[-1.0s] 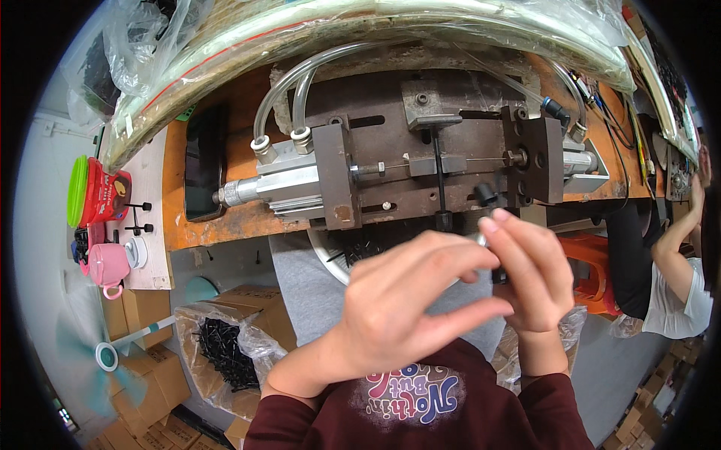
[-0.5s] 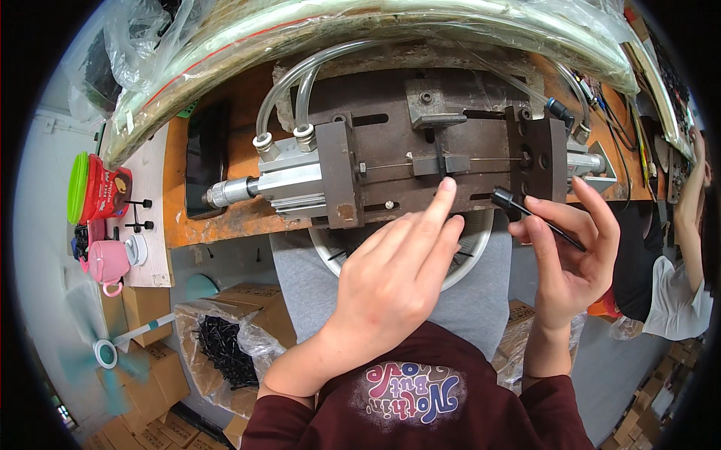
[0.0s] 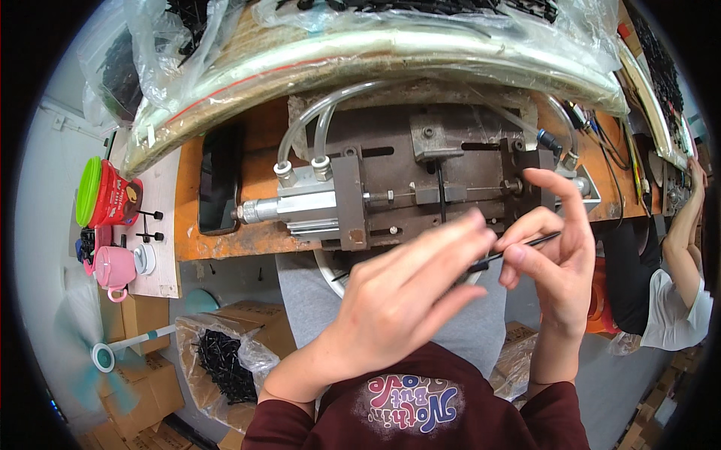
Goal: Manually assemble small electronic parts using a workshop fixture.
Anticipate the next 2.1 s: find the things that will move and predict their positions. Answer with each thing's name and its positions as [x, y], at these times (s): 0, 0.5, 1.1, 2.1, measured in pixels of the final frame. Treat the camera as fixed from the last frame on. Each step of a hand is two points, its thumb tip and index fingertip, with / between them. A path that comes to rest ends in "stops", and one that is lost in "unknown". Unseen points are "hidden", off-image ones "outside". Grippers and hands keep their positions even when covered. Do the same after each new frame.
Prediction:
black plastic rod with cylindrical head: [509, 250] [438, 189] [440, 183] hidden
bunch of black plastic rods: hidden hidden outside [491, 191]
left hand: [473, 287]/[487, 234] [444, 269]/[443, 247] [445, 255]/[444, 237] [448, 302]/[462, 262]
right hand: [508, 248]/[528, 172] outside outside [502, 160]/[481, 137]

